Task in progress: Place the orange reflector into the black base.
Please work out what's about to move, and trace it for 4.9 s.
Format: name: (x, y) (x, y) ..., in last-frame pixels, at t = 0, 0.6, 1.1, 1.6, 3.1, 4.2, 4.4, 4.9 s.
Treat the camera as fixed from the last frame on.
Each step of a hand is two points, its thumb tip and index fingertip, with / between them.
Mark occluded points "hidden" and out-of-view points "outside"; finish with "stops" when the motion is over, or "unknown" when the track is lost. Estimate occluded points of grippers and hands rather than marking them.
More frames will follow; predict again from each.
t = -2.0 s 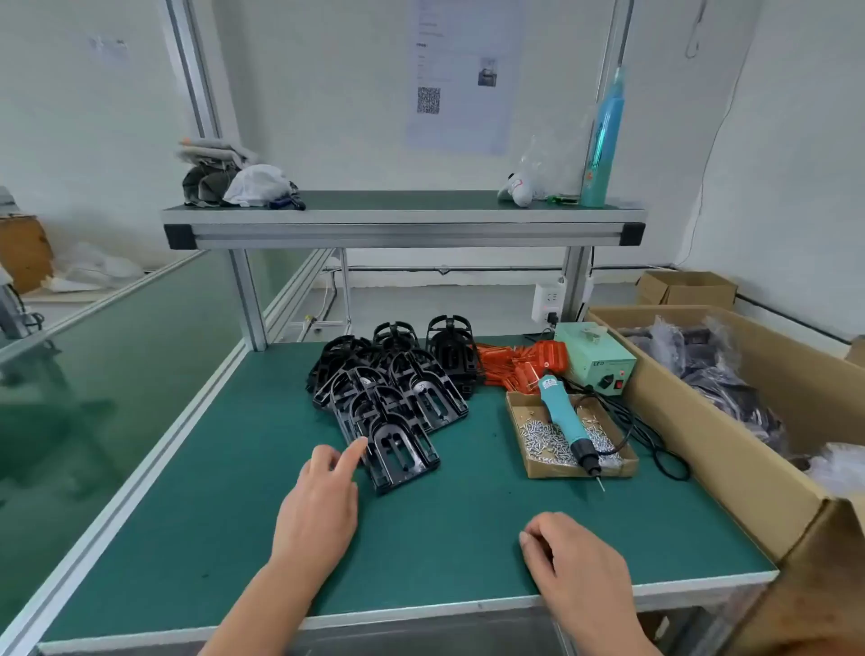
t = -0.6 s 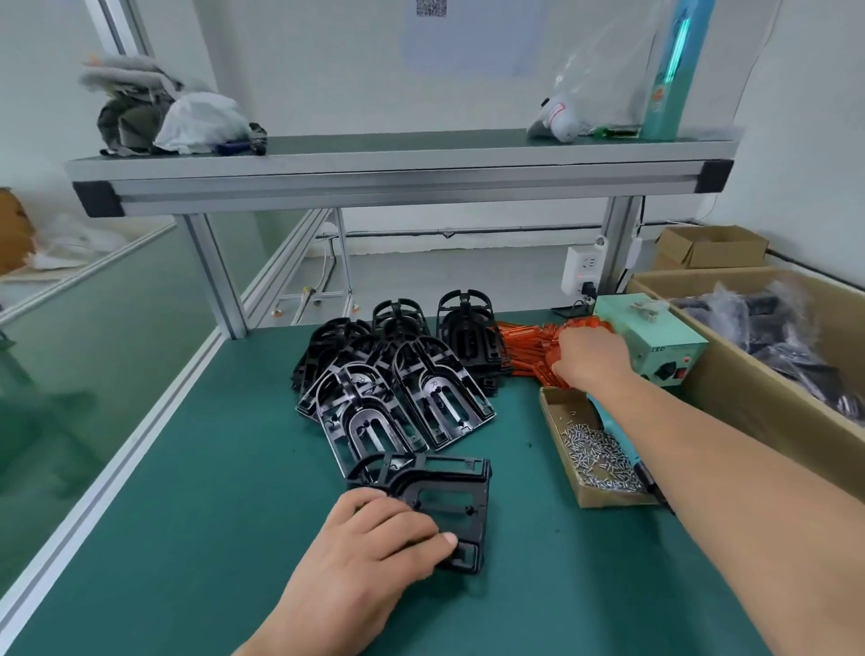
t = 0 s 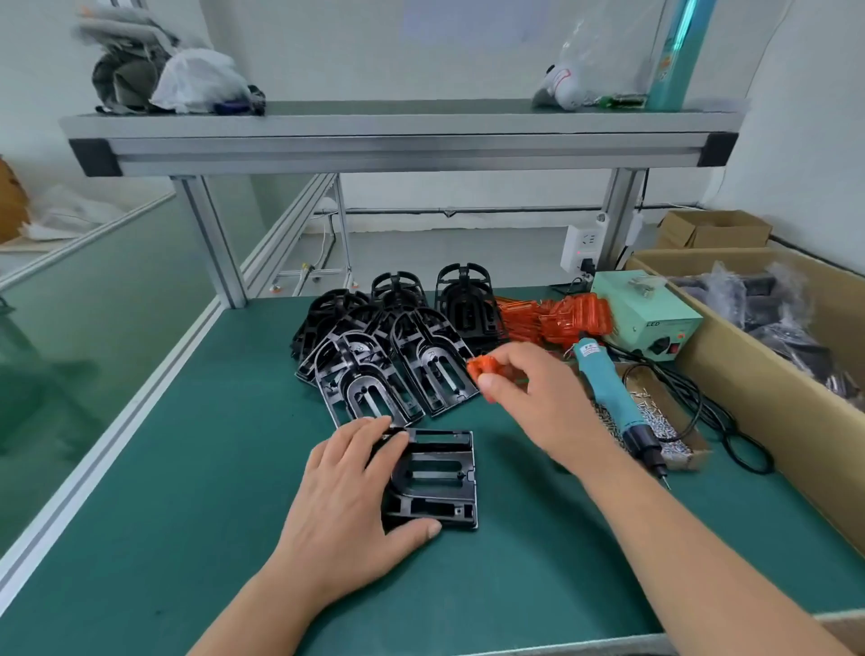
black plastic base: (416, 479) (426, 500) (420, 499) (421, 500) (421, 502) (433, 508) (424, 513) (423, 512)
orange reflector: (484, 368) (454, 453) (435, 481) (441, 483) (444, 490) (481, 453) (453, 490) (447, 501)
left hand: (438, 524)/(403, 440) (442, 534)/(409, 439) (445, 539)/(413, 453) (443, 542)/(417, 465) (442, 543)/(417, 470) (411, 484)/(419, 457) (396, 481)/(415, 455) (405, 485)/(423, 467)
right hand: (480, 380)/(481, 380) (471, 461)/(457, 439) (454, 493)/(444, 490) (457, 503)/(447, 466) (461, 504)/(453, 477) (474, 429)/(452, 421) (435, 469)/(427, 457) (458, 503)/(445, 484)

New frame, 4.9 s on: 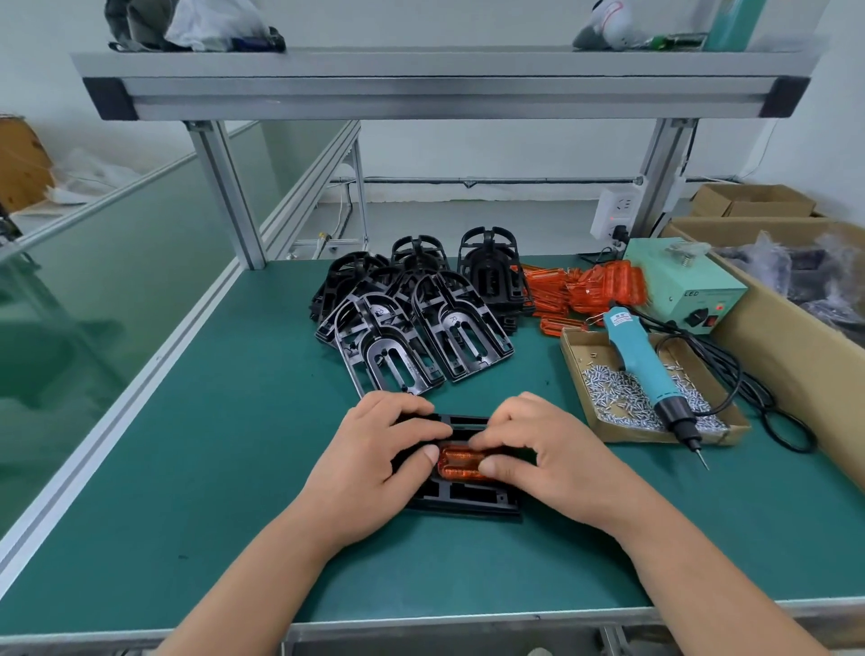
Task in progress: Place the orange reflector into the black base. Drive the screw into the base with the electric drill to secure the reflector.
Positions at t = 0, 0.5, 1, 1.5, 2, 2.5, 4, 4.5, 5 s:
teal electric screwdriver: (649, 373) (649, 373) (649, 365) (744, 347) (835, 360) (826, 361) (629, 282) (629, 294) (625, 295)
small silver screw: hidden hidden hidden hidden hidden hidden (482, 364) (494, 377) (499, 378)
left hand: (428, 444)/(447, 428) (438, 461)/(451, 453) (455, 475)/(452, 445) (515, 411)/(517, 386) (655, 399)/(656, 376) (631, 394)/(644, 399) (476, 363)/(484, 366) (483, 379)/(496, 375) (489, 383)/(499, 375)
right hand: (482, 465)/(468, 446) (521, 407)/(516, 401) (619, 381)/(655, 380) (719, 340)/(712, 343) (812, 333)/(789, 352) (812, 336)/(784, 354) (600, 260)/(578, 257) (606, 271)/(596, 262) (591, 275)/(590, 276)

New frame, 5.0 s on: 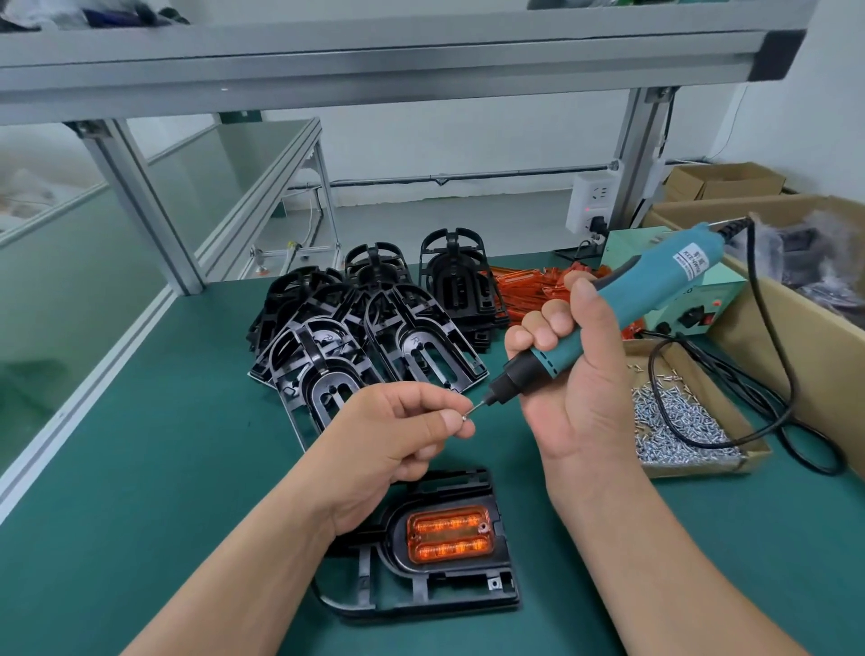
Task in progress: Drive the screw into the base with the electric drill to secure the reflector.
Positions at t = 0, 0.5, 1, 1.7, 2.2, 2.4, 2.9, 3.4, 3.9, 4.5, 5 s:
black plastic base: (419, 546) (419, 546) (419, 546) (419, 546) (419, 546) (417, 546) (420, 551) (419, 551) (418, 552) (423, 552) (434, 565)
teal electric screwdriver: (611, 310) (610, 310) (611, 307) (589, 325) (568, 326) (539, 332) (513, 337) (483, 346) (452, 361) (492, 340) (587, 320)
small silver screw: (465, 418) (464, 415) (465, 416) (477, 434) (483, 475) (485, 500) (483, 521) hidden hidden hidden (504, 544)
left hand: (453, 425)/(465, 414) (451, 424)/(464, 413) (454, 423)/(464, 410) (464, 434)/(475, 417) (455, 463)/(447, 431) (463, 500)/(448, 435) (463, 505)/(442, 455) (461, 509)/(439, 476) (460, 507)/(435, 480) (476, 504)/(441, 469) (406, 427)/(434, 401)
right hand: (567, 285)/(565, 286) (566, 284)/(562, 285) (573, 283)/(558, 282) (544, 304)/(549, 298) (521, 320)/(522, 305) (488, 345)/(483, 322) (465, 374)/(454, 346) (427, 421)/(409, 387) (410, 449)/(411, 427) (434, 402)/(412, 366) (540, 308)/(537, 295)

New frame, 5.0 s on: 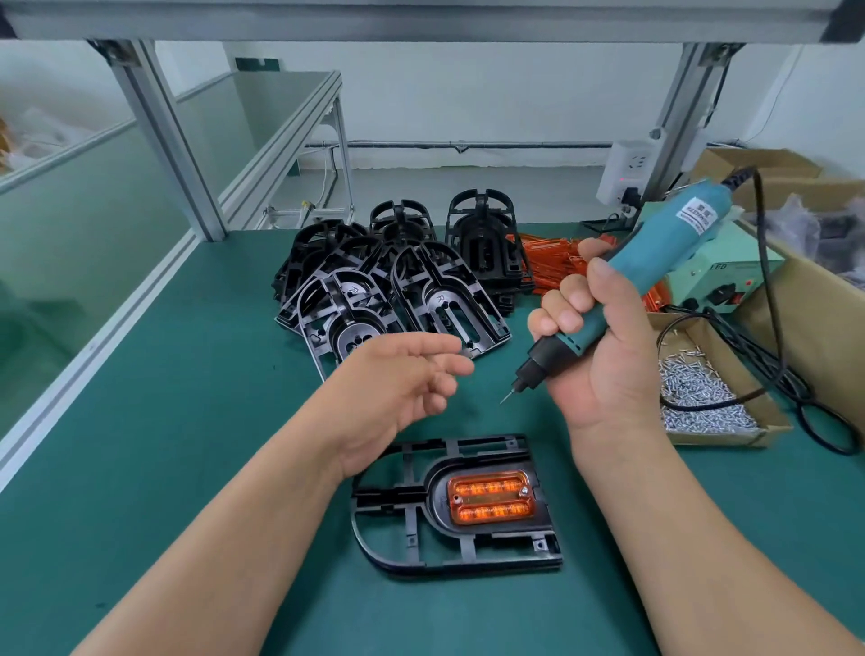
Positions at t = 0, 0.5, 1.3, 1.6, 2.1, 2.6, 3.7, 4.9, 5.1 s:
teal electric screwdriver: (629, 281) (622, 287) (635, 285) (642, 282) (639, 281) (637, 280) (614, 290) (536, 306) (513, 310)
small silver screw: hidden hidden hidden hidden (484, 386) (483, 381) (481, 378) (461, 471) (457, 485)
left hand: (433, 378)/(461, 356) (442, 345)/(464, 357) (461, 368)/(479, 365) (477, 395)/(491, 388) (477, 387)/(489, 382) (479, 383)/(489, 376) (468, 386)/(477, 376) (449, 449)/(455, 428) (450, 454)/(448, 451)
right hand: (580, 267)/(580, 254) (582, 267)/(582, 254) (596, 261)/(596, 249) (602, 256)/(602, 245) (599, 255)/(596, 244) (594, 256)/(594, 247) (602, 260)/(579, 265) (486, 307)/(477, 295) (459, 336)/(449, 316)

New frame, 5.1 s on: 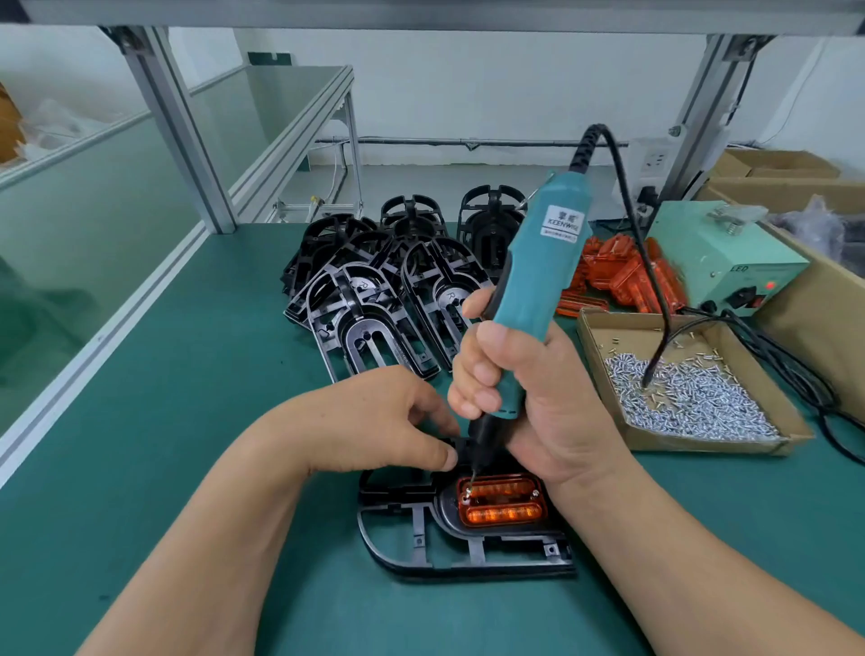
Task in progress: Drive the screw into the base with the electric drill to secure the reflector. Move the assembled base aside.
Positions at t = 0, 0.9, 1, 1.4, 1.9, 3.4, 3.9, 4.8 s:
black plastic base: (465, 514) (459, 519) (459, 518) (466, 515) (475, 515) (218, 301) (218, 291) (197, 259)
orange reflector: (501, 499) (501, 499) (501, 499) (503, 499) (507, 506) (221, 286) (225, 279) (245, 256)
teal electric screwdriver: (530, 308) (440, 326) (440, 328) (480, 315) (619, 268) (608, 279) (599, 280) (597, 281)
left hand: (460, 455)/(458, 451) (443, 448)/(491, 450) (449, 448)/(491, 447) (444, 454)/(441, 441) (464, 459)/(471, 444) (171, 301)/(180, 322) (250, 315)/(222, 310) (243, 253)/(246, 255)
right hand: (473, 334)/(463, 313) (391, 408)/(392, 387) (394, 411)/(395, 391) (424, 378)/(386, 337) (579, 255)/(561, 241) (572, 258)/(561, 248) (564, 258)/(554, 248) (561, 266)/(553, 249)

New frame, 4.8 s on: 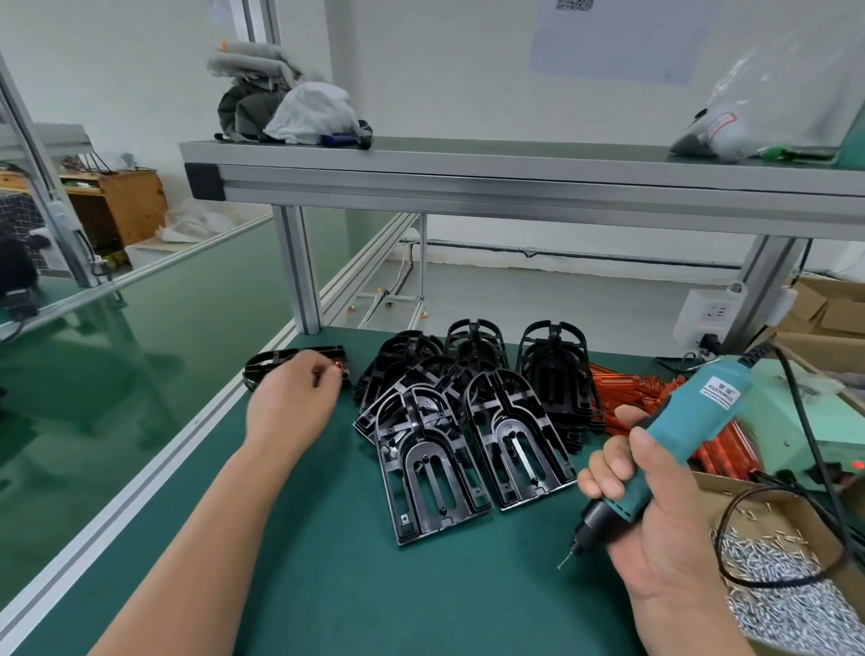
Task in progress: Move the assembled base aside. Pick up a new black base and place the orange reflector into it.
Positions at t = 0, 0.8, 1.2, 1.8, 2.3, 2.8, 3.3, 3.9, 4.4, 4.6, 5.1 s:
teal electric screwdriver: (662, 453) (689, 459) (737, 459) (845, 487) (858, 490) (849, 488) (753, 474) (639, 485) (637, 500) (668, 488) (694, 476)
black plastic base: (428, 463) (441, 529) (474, 602) outside outside stops
orange reflector: hidden hidden hidden (653, 458) (653, 458) (653, 462) (585, 488) (566, 505) (577, 542) (588, 604) outside
left hand: (330, 368)/(332, 369) (410, 439)/(375, 452) (420, 538)/(428, 520) (504, 585)/(488, 578) (608, 441)/(615, 435) (614, 444)/(619, 446) (533, 503)/(532, 519) (542, 526)/(541, 514) (551, 576)/(558, 507) (561, 634)/(574, 559) outside/(590, 625)
right hand: (624, 430)/(616, 412) (648, 434)/(639, 415) (699, 427)/(692, 414) (811, 442)/(805, 434) (824, 446)/(816, 436) (813, 446)/(807, 435) (699, 445)/(693, 429) (583, 505)/(583, 475) (593, 525)/(585, 501) (624, 493)/(614, 477) (644, 473)/(640, 459)

